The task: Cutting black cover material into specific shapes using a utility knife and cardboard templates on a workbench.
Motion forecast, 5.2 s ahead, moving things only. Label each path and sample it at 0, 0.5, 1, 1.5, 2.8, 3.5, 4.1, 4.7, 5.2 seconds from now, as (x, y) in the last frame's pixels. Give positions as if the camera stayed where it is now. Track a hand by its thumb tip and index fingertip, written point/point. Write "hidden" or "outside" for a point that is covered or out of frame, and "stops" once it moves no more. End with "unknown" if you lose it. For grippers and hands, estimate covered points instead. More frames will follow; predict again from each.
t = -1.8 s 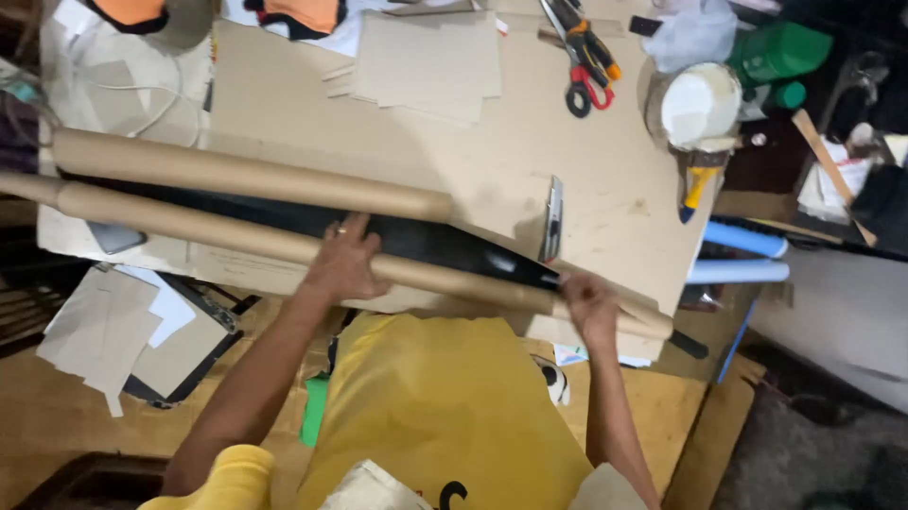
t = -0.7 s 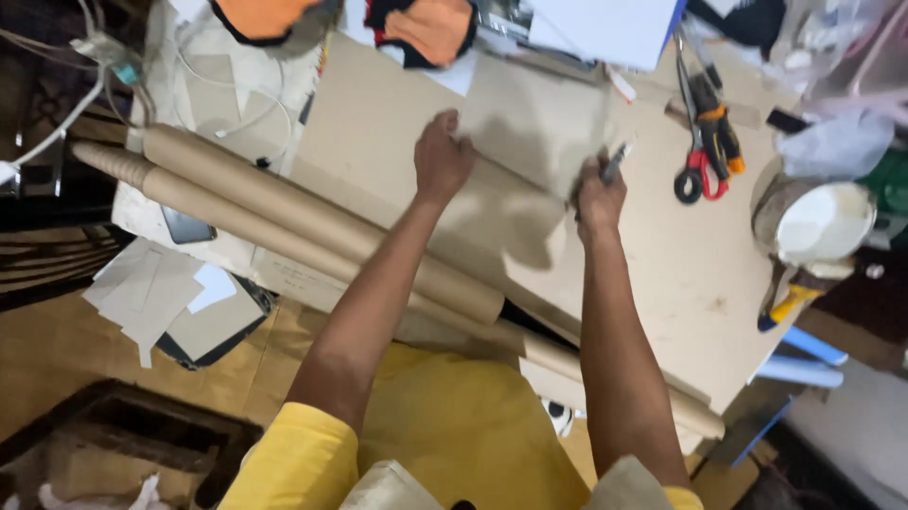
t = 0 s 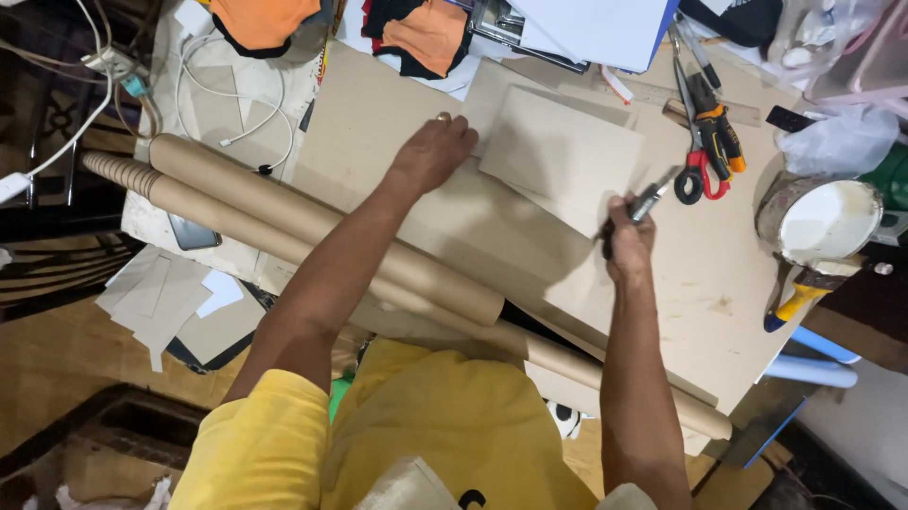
roll of black cover material with brown backing: (394, 276) (394, 276) (394, 276) (394, 276) (451, 253) (452, 300) (445, 278) (449, 280) (495, 289)
utility knife: (641, 207) (754, 302) (640, 197) (614, 214) (827, 391) (751, 470) (771, 411) (765, 375) (771, 398)
rectangular cardboard template: (560, 159) (703, 214) (564, 151) (560, 180) (810, 359) (689, 450) (716, 401) (716, 360) (731, 363)
thin cardboard strip: hidden (514, 151) (489, 102) (516, 141) hidden (614, 328) (556, 375) (542, 413) (608, 305)
left hand: (458, 153)/(465, 140) (457, 152)/(458, 143) (442, 134)/(446, 130) (460, 179)/(461, 180) (541, 304)/(542, 298) (575, 359)/(563, 291) (518, 335)/(524, 329) (513, 393)/(516, 366) (605, 347)/(595, 339)
right hand: (617, 196)/(620, 201) (729, 278)/(736, 279) (614, 191)/(612, 197) (586, 208)/(583, 218) (816, 358)/(805, 360) (718, 437)/(717, 430) (739, 394)/(735, 400) (740, 362)/(744, 357) (745, 383)/(748, 373)

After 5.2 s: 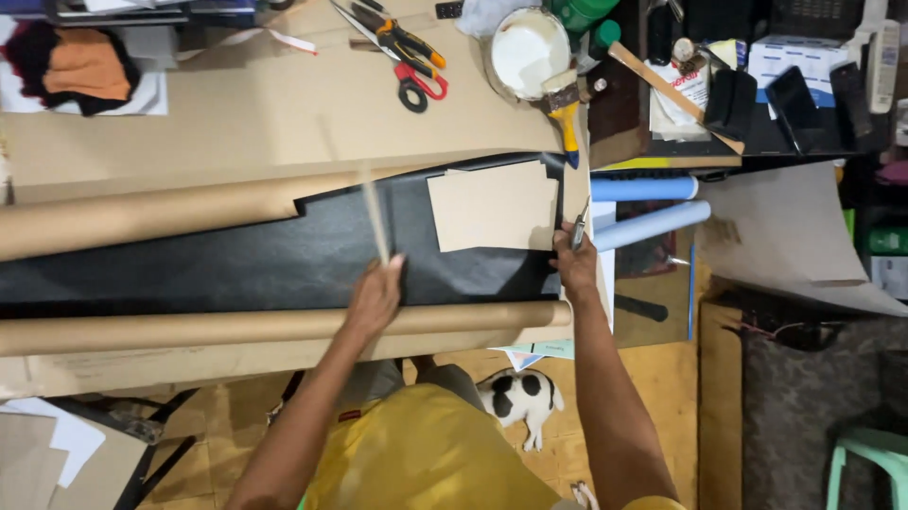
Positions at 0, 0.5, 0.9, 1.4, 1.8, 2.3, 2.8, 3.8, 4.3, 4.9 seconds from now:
roll of black cover material with brown backing: (255, 269) (255, 269) (255, 269) (209, 256) (181, 248) (228, 239) (247, 247) (251, 268) (283, 251) (283, 251)
utility knife: (579, 232) (579, 236) (580, 230) (441, 204) (430, 192) (557, 228) (533, 266) (551, 286) (569, 214) (562, 214)
rectangular cardboard template: (492, 208) (498, 206) (499, 217) (357, 204) (343, 179) (359, 162) stops
rectangular cardboard template: hidden hidden hidden (494, 208) (494, 208) (494, 208) (494, 208) (494, 208) (494, 208) (502, 179)
thin cardboard strip: (376, 220) (379, 192) (375, 190) (292, 246) (342, 257) (328, 240) stops
left hand: (398, 260)/(403, 264) (426, 227)/(439, 226) (420, 230)/(435, 230) (288, 288)/(291, 300) (286, 295)/(296, 267) (370, 273)/(366, 250) (390, 334)/(388, 304) (428, 354)/(406, 331) (457, 253)/(435, 215) (465, 226)/(441, 208)
right hand: (558, 234)/(562, 227) (560, 235)/(565, 229) (556, 229)/(559, 231) (419, 213)/(428, 212) (418, 194)/(430, 189) (537, 241)/(548, 239) (514, 283)/(535, 265) (544, 290)/(550, 282) (559, 212)/(562, 212) (547, 216)/(552, 216)

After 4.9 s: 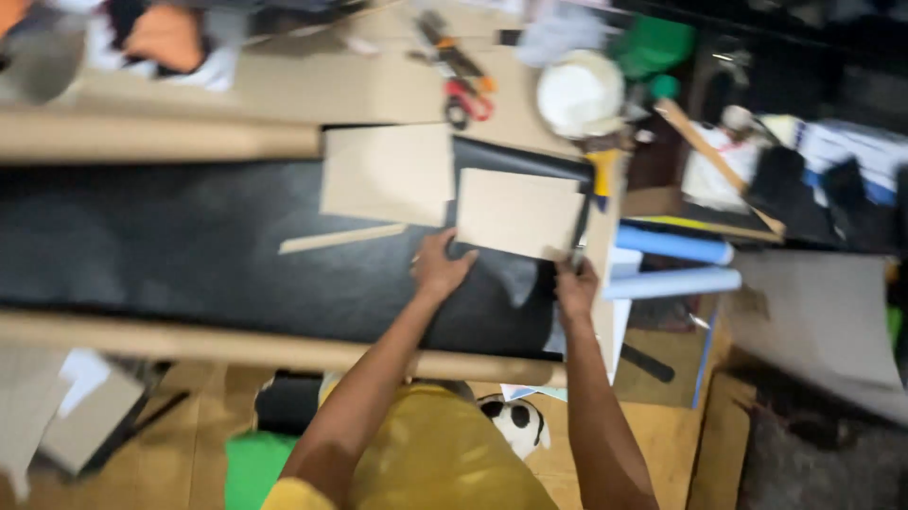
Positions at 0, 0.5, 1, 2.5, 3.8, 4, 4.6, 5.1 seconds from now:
utility knife: (577, 261) (582, 242) (588, 272) (593, 307) (582, 246) (577, 237) stops
rectangular cardboard template: (518, 218) (539, 195) (536, 228) (522, 267) (502, 264) stops
left hand: (475, 255)/(455, 232) (488, 237)/(470, 208) (475, 256)/(466, 244) (457, 307)/(454, 291) (444, 243)/(438, 217) (444, 236)/(442, 209) (449, 227)/(453, 201) (448, 226)/(454, 201)
right hand: (562, 260)/(567, 260) (567, 245)/(582, 237) (572, 268)/(577, 271) (574, 303)/(585, 299) (571, 241)/(574, 227) (564, 236)/(573, 218) stops

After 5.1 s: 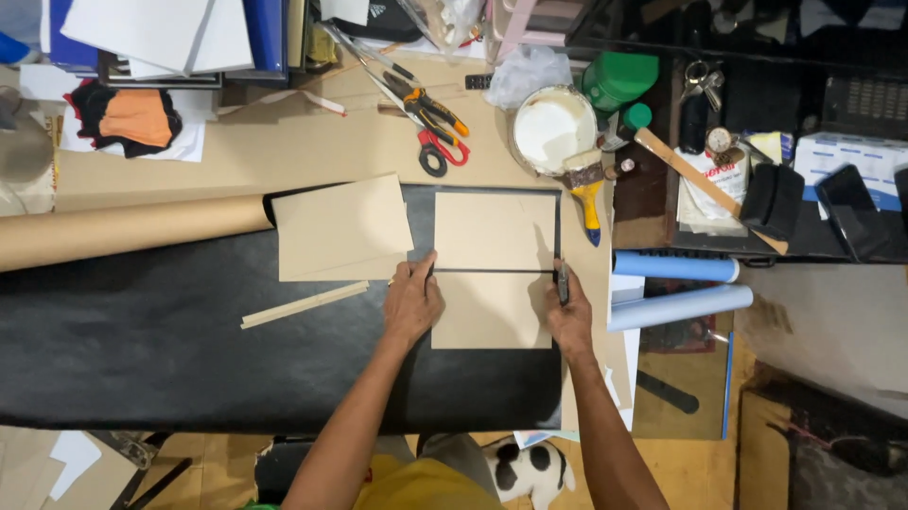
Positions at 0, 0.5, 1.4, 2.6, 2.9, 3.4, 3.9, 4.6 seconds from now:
utility knife: (562, 282) (570, 353) (587, 369) (583, 321) (586, 309) (560, 300) (568, 301) (572, 300)
thin cardboard strip: (305, 302) (305, 302) (307, 306) (330, 338) stops
thin cardboard strip: (306, 307) (306, 307) (308, 310) (530, 302) (502, 282) (493, 282) stops
left hand: (430, 280)/(434, 254) (432, 347)/(429, 335) (312, 317)/(306, 303) (332, 338)/(327, 325) (398, 310)/(404, 292) (422, 306)/(434, 283) stops
right hand: (552, 283)/(559, 257) (549, 351)/(559, 342) (562, 363)/(567, 357) (555, 304)/(561, 310) (569, 298)/(571, 303) (547, 304)/(551, 282) (551, 298)/(555, 280) (554, 299)/(560, 279)

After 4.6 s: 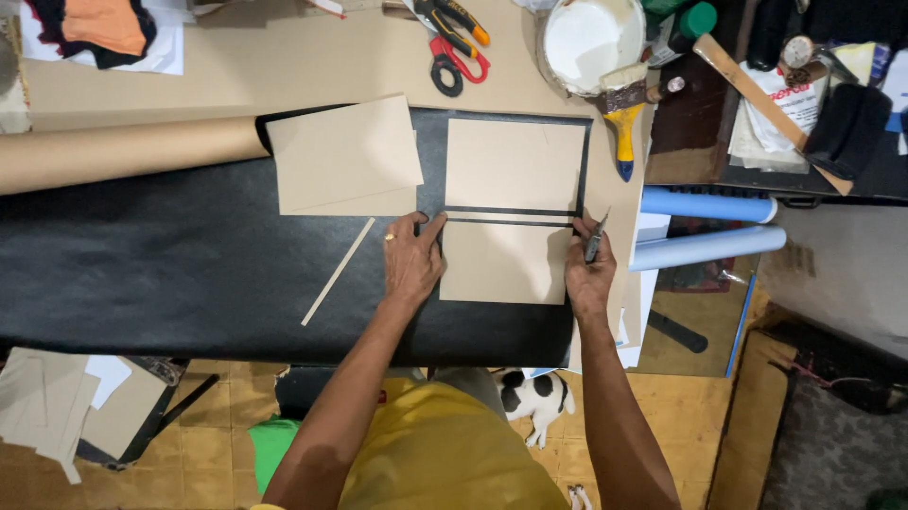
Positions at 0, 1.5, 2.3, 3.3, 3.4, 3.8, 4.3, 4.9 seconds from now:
utility knife: (594, 241) (593, 229) (610, 260) (593, 293) (594, 293) (595, 296) (603, 304) (568, 304)
rectangular cardboard template: (345, 154) (345, 154) (345, 154) (345, 154) (345, 154) (345, 154) (341, 164) (354, 135)
left hand: (431, 242)/(445, 218) (434, 235)/(444, 207) (431, 248)/(435, 228) (443, 287)/(448, 280) (443, 288)/(446, 280) (433, 286)/(435, 275) (349, 202)/(267, 174) (297, 161)/(290, 157)
right hand: (575, 239)/(584, 218) (573, 229)/(586, 204) (588, 254)/(591, 241) (572, 293)/(582, 278) (572, 292)/(583, 278) (574, 291)/(583, 282) (580, 300)/(586, 292) (543, 300)/(553, 291)

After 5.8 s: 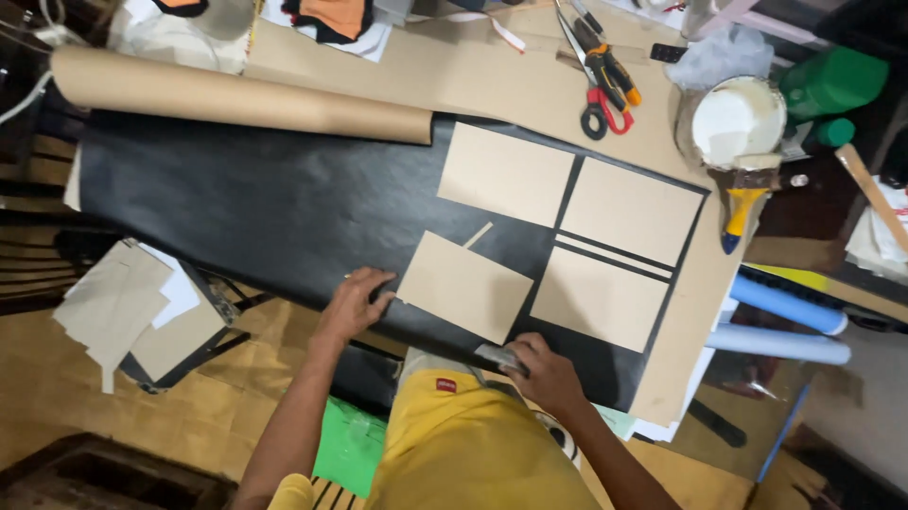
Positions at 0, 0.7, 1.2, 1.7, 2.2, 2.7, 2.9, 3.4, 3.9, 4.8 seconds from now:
utility knife: (501, 357) (485, 310) (509, 268) (657, 316) (597, 313) (563, 278) (579, 300) (522, 339) (531, 331) (542, 230)
rectangular cardboard template: (464, 286) (471, 271) (472, 283) (572, 287) (571, 282) (483, 286) (472, 273) (476, 264) (479, 262) (482, 259)
thin cardboard strip: (477, 237) (477, 237) (477, 237) (417, 223) (361, 218) stops
left hand: (393, 295)/(396, 275) (396, 285)/(396, 272) (402, 259)/(403, 238) (398, 245)/(398, 237) (463, 275)/(461, 252) (458, 266)/(441, 237) (421, 261)/(398, 236) (413, 280)/(411, 258) (416, 265)/(415, 244) (455, 191)/(443, 174)
right hand: (506, 367)/(506, 346) (492, 322)/(497, 287) (516, 296)/(526, 260) (636, 310)/(652, 303) (576, 336)/(621, 302) (552, 296)/(559, 289) (557, 307)/(557, 301) (512, 348)/(507, 326) (522, 332)/(523, 309) (535, 244)/(539, 224)

